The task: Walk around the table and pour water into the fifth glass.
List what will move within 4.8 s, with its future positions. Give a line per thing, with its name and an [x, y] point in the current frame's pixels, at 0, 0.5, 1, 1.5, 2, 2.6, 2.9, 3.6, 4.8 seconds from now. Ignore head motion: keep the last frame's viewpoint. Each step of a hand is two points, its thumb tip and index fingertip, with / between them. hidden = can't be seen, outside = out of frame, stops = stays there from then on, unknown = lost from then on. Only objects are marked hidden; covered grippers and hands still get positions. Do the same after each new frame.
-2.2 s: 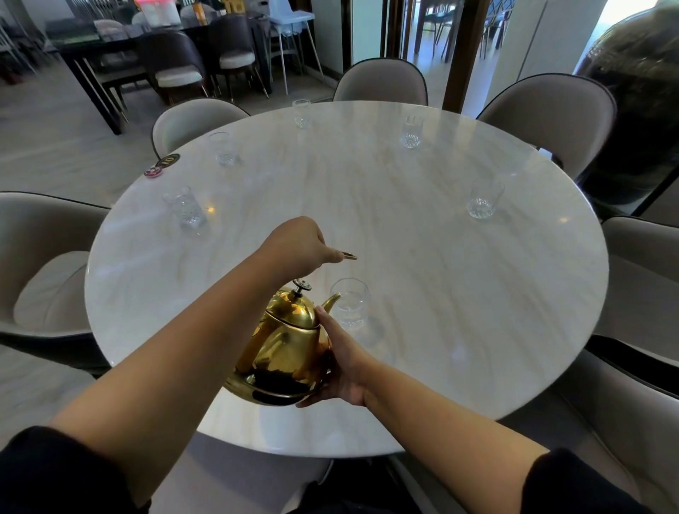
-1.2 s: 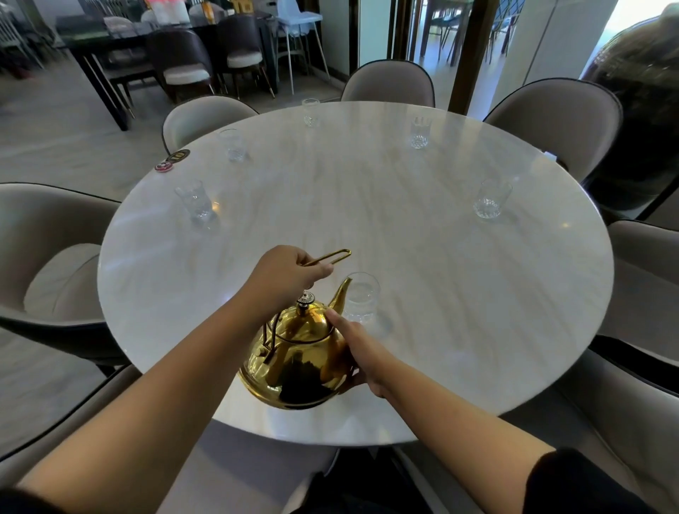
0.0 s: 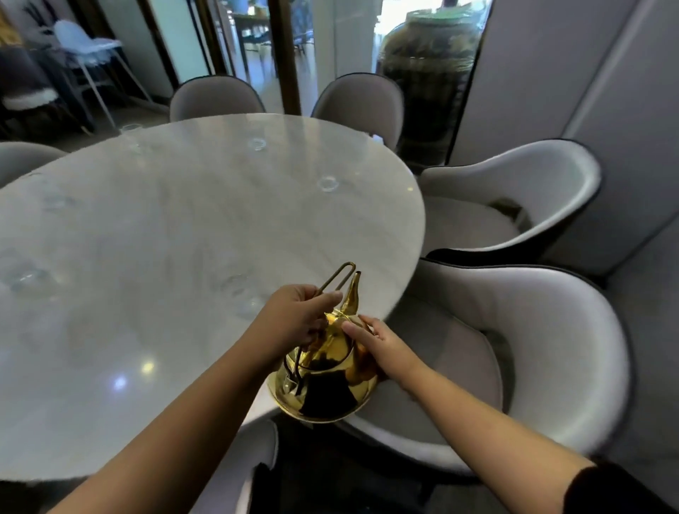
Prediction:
gold metal kettle: [323, 367] [532, 362] [601, 323] [566, 246] [556, 210] [575, 158] [563, 143] [536, 118] [504, 119]
left hand: [342, 293]/[338, 311] [585, 286]/[589, 310] [660, 245]/[669, 269] [594, 181]/[595, 198] [576, 148]/[581, 161] [584, 106]/[588, 118] [568, 98]/[576, 105] [534, 80]/[543, 85] [495, 88]/[506, 92]
right hand: [342, 324]/[349, 315] [541, 320]/[521, 311] [599, 284]/[561, 286] [559, 221]/[532, 224] [548, 190]/[517, 201] [565, 140]/[532, 156] [553, 128]/[524, 146] [518, 112]/[495, 125] [487, 116]/[460, 140]

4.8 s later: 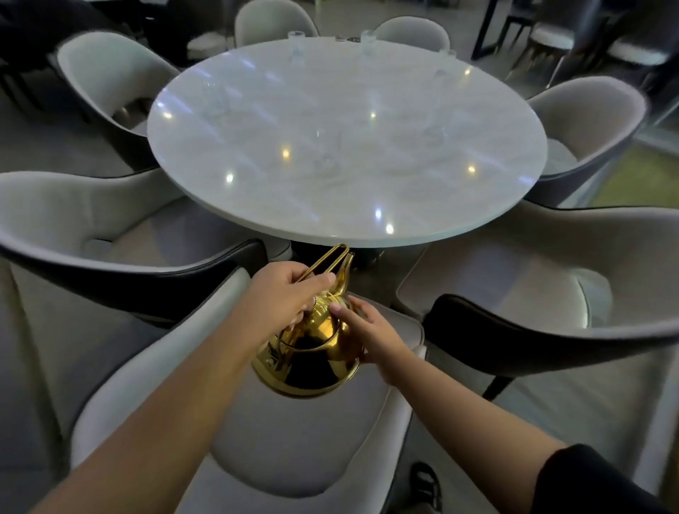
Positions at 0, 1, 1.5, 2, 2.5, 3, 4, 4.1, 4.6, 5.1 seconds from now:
gold metal kettle: [309, 344] [418, 239] [382, 197] [352, 162] [327, 145] [323, 142] [321, 141] stops
left hand: [333, 274]/[314, 299] [427, 174]/[428, 192] [388, 127]/[381, 147] [355, 94]/[350, 106] [335, 80]/[328, 90] [336, 77]/[326, 88] [334, 78]/[322, 87] [333, 78]/[320, 88] [333, 78]/[318, 85] [333, 77]/[318, 82]
right hand: [330, 307]/[342, 297] [419, 215]/[406, 217] [384, 173]/[373, 183] [352, 138]/[344, 158] [335, 126]/[332, 149] [332, 124]/[329, 150] [329, 122]/[326, 153] [329, 122]/[325, 153] [328, 119]/[319, 154] [329, 118]/[323, 150]

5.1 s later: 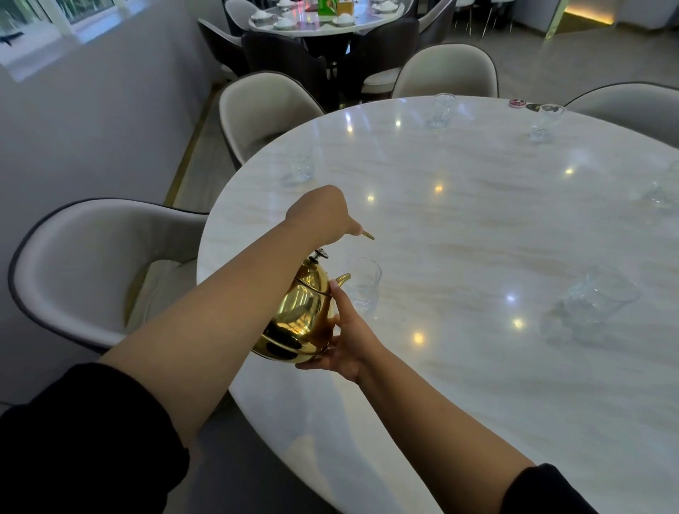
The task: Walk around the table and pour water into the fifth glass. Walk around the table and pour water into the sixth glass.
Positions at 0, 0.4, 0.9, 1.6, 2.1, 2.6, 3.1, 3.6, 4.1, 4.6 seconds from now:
gold metal kettle: [297, 311] [298, 310] [298, 309] [300, 340] [307, 418] outside hidden hidden hidden hidden
left hand: [361, 226]/[343, 221] [363, 226]/[345, 221] [365, 224]/[347, 220] [338, 243]/[329, 243] [332, 343]/[333, 372] outside unknown
right hand: [327, 284]/[312, 317] [328, 283]/[312, 318] [330, 282]/[314, 315] [329, 301]/[335, 319] [339, 364]/[356, 341] outside/[470, 490] outside unknown

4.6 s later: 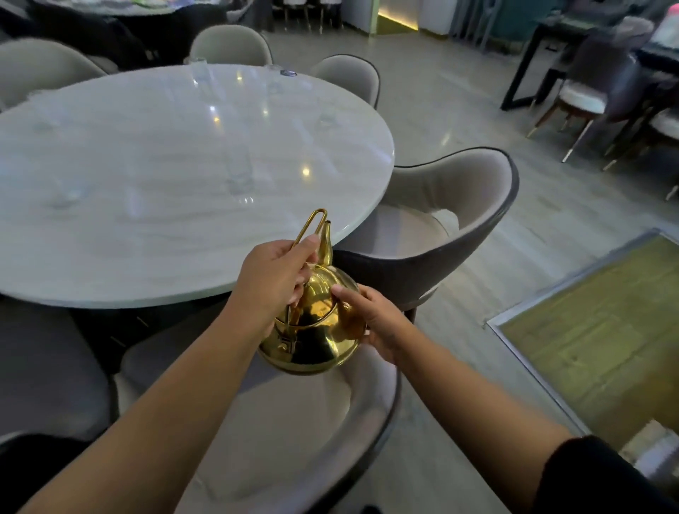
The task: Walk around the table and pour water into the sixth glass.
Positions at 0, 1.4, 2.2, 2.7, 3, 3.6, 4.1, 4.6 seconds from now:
gold metal kettle: [312, 319] [353, 197] [287, 176] [251, 168] [246, 161] [240, 158] [237, 157] [234, 157]
left hand: [315, 233]/[319, 265] [338, 132]/[350, 146] [267, 119]/[275, 128] [237, 109]/[234, 114] [233, 100]/[230, 102] [229, 95]/[224, 103] [227, 95]/[223, 104] [225, 94]/[218, 102]
right hand: [332, 290]/[330, 290] [344, 178]/[332, 199] [280, 163]/[281, 182] [251, 154]/[251, 175] [245, 147]/[247, 174] [242, 144]/[244, 169] [242, 145]/[246, 162] [241, 144]/[246, 161]

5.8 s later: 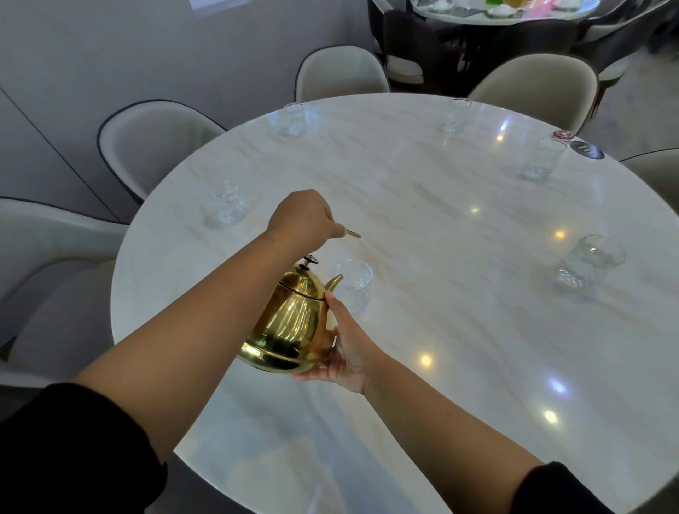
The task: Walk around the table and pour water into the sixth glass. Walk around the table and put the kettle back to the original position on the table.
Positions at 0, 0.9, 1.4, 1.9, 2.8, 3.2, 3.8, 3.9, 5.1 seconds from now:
gold metal kettle: [287, 319] [289, 317] [289, 316] [291, 317] [295, 347] [306, 357] outside outside hidden
left hand: [346, 225]/[330, 234] [350, 224]/[336, 230] [351, 223]/[337, 228] [352, 223]/[336, 224] [324, 254]/[311, 255] [318, 279]/[304, 282] [352, 460]/[339, 501] [355, 502]/outside unknown
right hand: [320, 296]/[309, 324] [322, 293]/[308, 323] [323, 293]/[309, 323] [324, 292]/[309, 324] [325, 313]/[328, 330] [333, 328]/[346, 319] [366, 487]/[376, 423] outside/[380, 446] outside

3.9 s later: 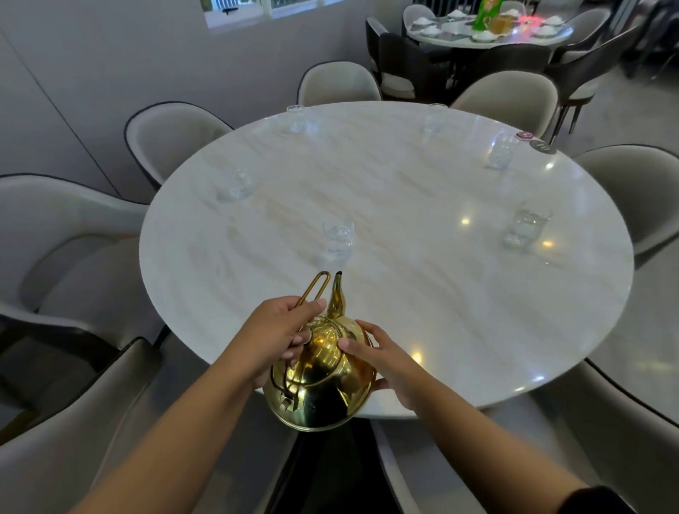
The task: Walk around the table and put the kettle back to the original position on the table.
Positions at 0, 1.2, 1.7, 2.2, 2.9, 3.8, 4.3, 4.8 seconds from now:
gold metal kettle: [319, 371] outside outside outside outside [613, 216] [529, 166] [462, 158]
left hand: [324, 299]/[318, 319] outside outside outside outside [615, 134]/[633, 144] [527, 96]/[538, 105] [452, 107]/[462, 113]
right hand: [335, 341]/[350, 323] outside outside outside outside [579, 189]/[539, 197] [512, 142]/[484, 153] [451, 142]/[435, 150]

